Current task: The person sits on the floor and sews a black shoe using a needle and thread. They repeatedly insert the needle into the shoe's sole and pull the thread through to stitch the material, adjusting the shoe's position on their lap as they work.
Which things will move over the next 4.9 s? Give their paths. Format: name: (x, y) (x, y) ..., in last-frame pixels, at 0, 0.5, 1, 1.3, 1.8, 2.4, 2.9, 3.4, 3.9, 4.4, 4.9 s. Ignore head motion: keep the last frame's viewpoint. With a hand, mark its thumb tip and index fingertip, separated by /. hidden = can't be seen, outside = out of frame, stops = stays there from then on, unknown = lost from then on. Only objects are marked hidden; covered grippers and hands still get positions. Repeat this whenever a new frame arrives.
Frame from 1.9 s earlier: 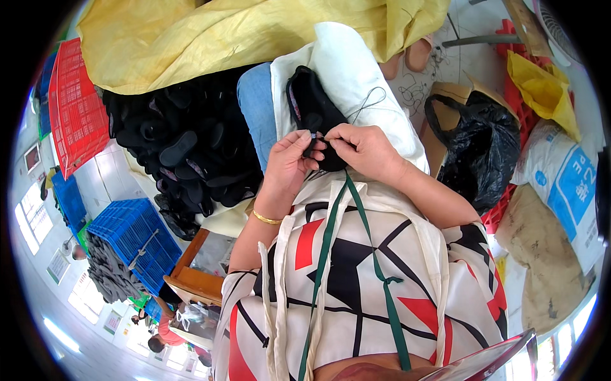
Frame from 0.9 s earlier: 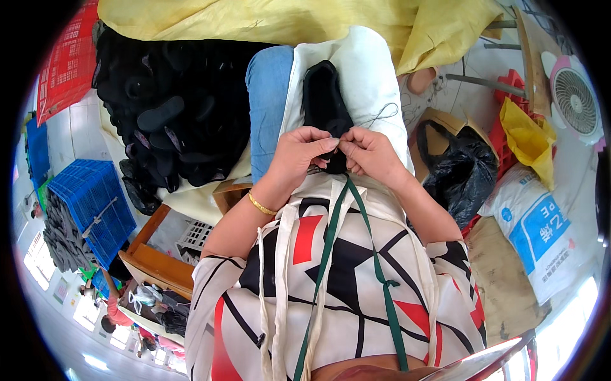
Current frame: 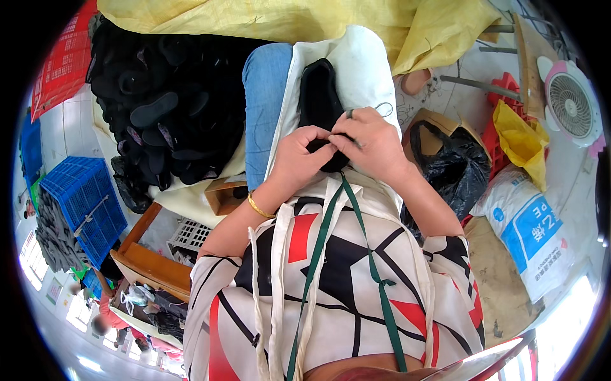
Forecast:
needle with black thread: (330, 140) (367, 123) (495, 127) (443, 112) (335, 140) (328, 141) (316, 143) (352, 109) (361, 89) (327, 113) (330, 148)
left hand: (334, 145)/(331, 140) (332, 163)/(336, 151) (329, 161)/(331, 151) (326, 158)/(328, 148) (323, 160)/(328, 153) (323, 161)/(326, 153) (322, 161)/(326, 152) (321, 159)/(325, 151) (321, 154)/(322, 145) (323, 153)/(322, 143) (320, 155)/(316, 146)
right hand: (337, 137)/(343, 129) (331, 176)/(332, 168) (530, 119)/(524, 122) (461, 95)/(457, 89) (346, 144)/(343, 139) (334, 141)/(333, 135) (322, 141)/(326, 136) (309, 125)/(313, 125) (373, 51)/(362, 58) (342, 116)/(338, 115) (344, 154)/(343, 149)

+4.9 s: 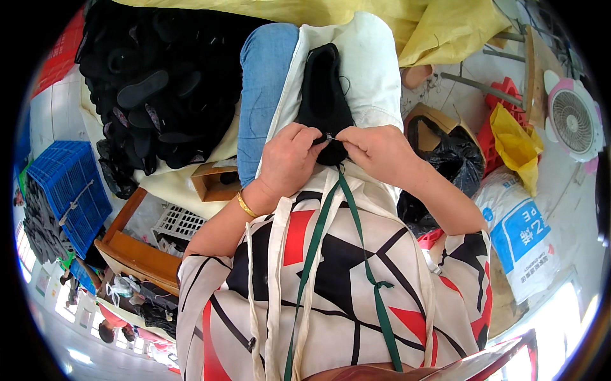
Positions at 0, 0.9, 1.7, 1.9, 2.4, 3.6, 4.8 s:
black shoe: (326, 103) (323, 99) (327, 114) (331, 106) (327, 103) (325, 104) (289, 105)
needle with black thread: (333, 138) (320, 134) (323, 96) (380, 67) (330, 102) (343, 66) (281, 74)
left hand: (320, 145)/(318, 136) (318, 151)/(322, 140) (321, 147)/(322, 136) (321, 146)/(322, 135) (320, 144)/(321, 134) (328, 152)/(317, 143) (273, 82)/(256, 78)
right hand: (347, 146)/(346, 141) (330, 131)/(331, 125) (315, 76)/(320, 95) (412, 29)/(394, 42) (350, 123)/(341, 116) (347, 86)/(345, 83) (289, 73)/(291, 60)

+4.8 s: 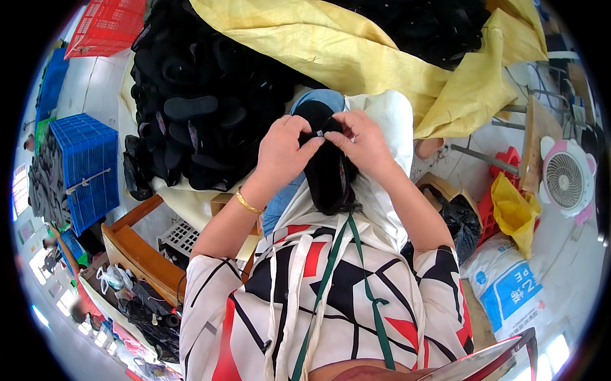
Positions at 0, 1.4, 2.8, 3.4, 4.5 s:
needle with black thread: (326, 134) (353, 117) (333, 143) (324, 143) (321, 141)
left hand: (318, 139)/(306, 133) (317, 128)/(311, 138) (313, 130)/(302, 135) stops
right hand: (332, 135)/(334, 125) (370, 104)/(359, 118) (338, 153)/(337, 153) (331, 148)/(330, 146) (325, 144)/(329, 138)

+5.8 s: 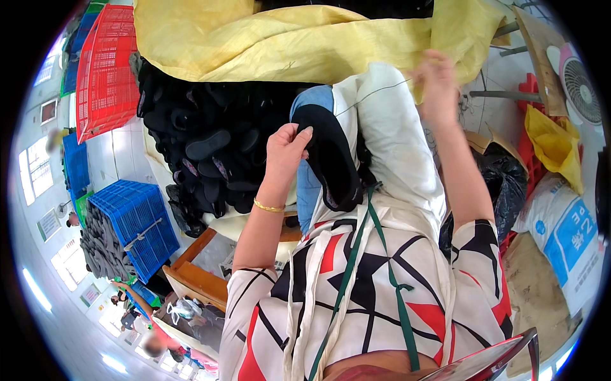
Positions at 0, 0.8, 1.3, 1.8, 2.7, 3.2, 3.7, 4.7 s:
black shoe: (328, 156) (327, 162) (341, 190) (346, 191) (345, 186) (350, 180) (350, 181) (350, 186)
needle with black thread: (401, 83) (305, 126) (357, 159) (368, 162) (357, 156) (399, 136) (445, 127) (387, 151)
left hand: (311, 129)/(308, 136) (313, 141)/(303, 122) (341, 161)/(353, 148) (361, 159)/(351, 161) (349, 156)/(346, 156) (345, 160)/(345, 162) (355, 160)/(339, 161) (365, 154)/(355, 173)
right hand: (422, 61)/(424, 55) (316, 92)/(313, 112) (364, 156)/(363, 172) (372, 169)/(372, 166) (365, 156)/(365, 154) (408, 112)/(405, 117) (457, 113)/(458, 119) (383, 166)/(386, 162)

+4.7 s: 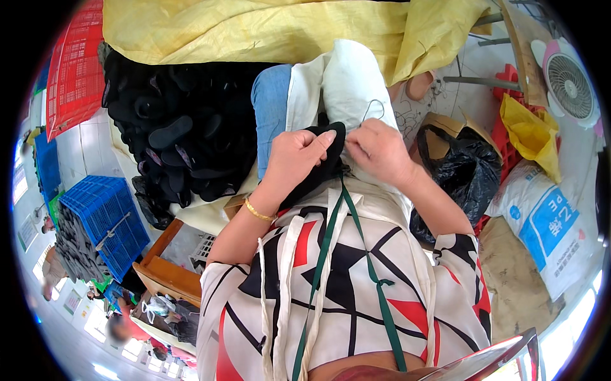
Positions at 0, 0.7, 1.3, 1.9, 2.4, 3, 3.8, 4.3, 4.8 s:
black shoe: (315, 170) (323, 165) (326, 165) (324, 164) (330, 160) (325, 166) (315, 166) stops
needle with black thread: (355, 131) (385, 146) (326, 148) (344, 130) (399, 118) (426, 97) (361, 104) stops
left hand: (331, 135)/(321, 156) (322, 150)/(320, 153) (321, 159)/(317, 161) (321, 153)/(320, 152) (326, 156)/(323, 153) (327, 146)/(323, 147) (321, 134)/(317, 134) (320, 127)/(319, 128) (323, 129)/(323, 130)
right hand: (351, 147)/(354, 143) (390, 154)/(390, 153) (344, 154)/(344, 149) (352, 122)/(349, 128) (420, 109)/(420, 115) (436, 95)/(428, 95) (357, 145)/(353, 142) (335, 188)/(346, 177) (341, 158)/(356, 146)

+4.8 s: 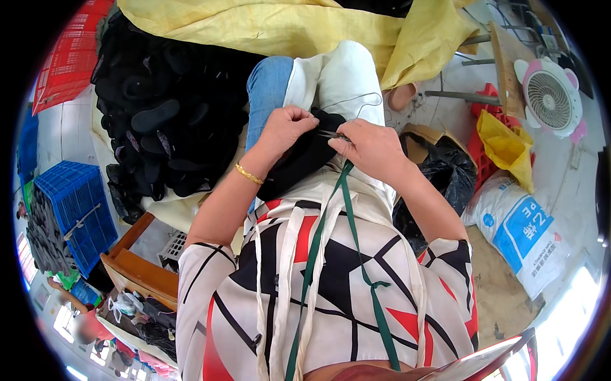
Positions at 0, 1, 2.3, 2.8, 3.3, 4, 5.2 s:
black shoe: (301, 154) (304, 152) (304, 128) (280, 128) (263, 88) (343, 73) hidden
needle with black thread: (357, 101) (357, 101) (357, 101) (357, 101) (357, 101) hidden (377, 94)
small metal scissors: (332, 135) (324, 160) stops
left hand: (316, 121)/(315, 122) (319, 117)/(318, 120) (308, 143)/(313, 128) (288, 146)/(295, 134) (270, 104)/(275, 89) (336, 82)/(345, 73) (315, 123)/(320, 117)
right hand: (334, 146)/(349, 138) (337, 151)/(343, 135) (339, 117)/(342, 124) (308, 146)/(321, 142) (295, 97)/(311, 103) (375, 89)/(364, 103) (400, 93)/(390, 98)

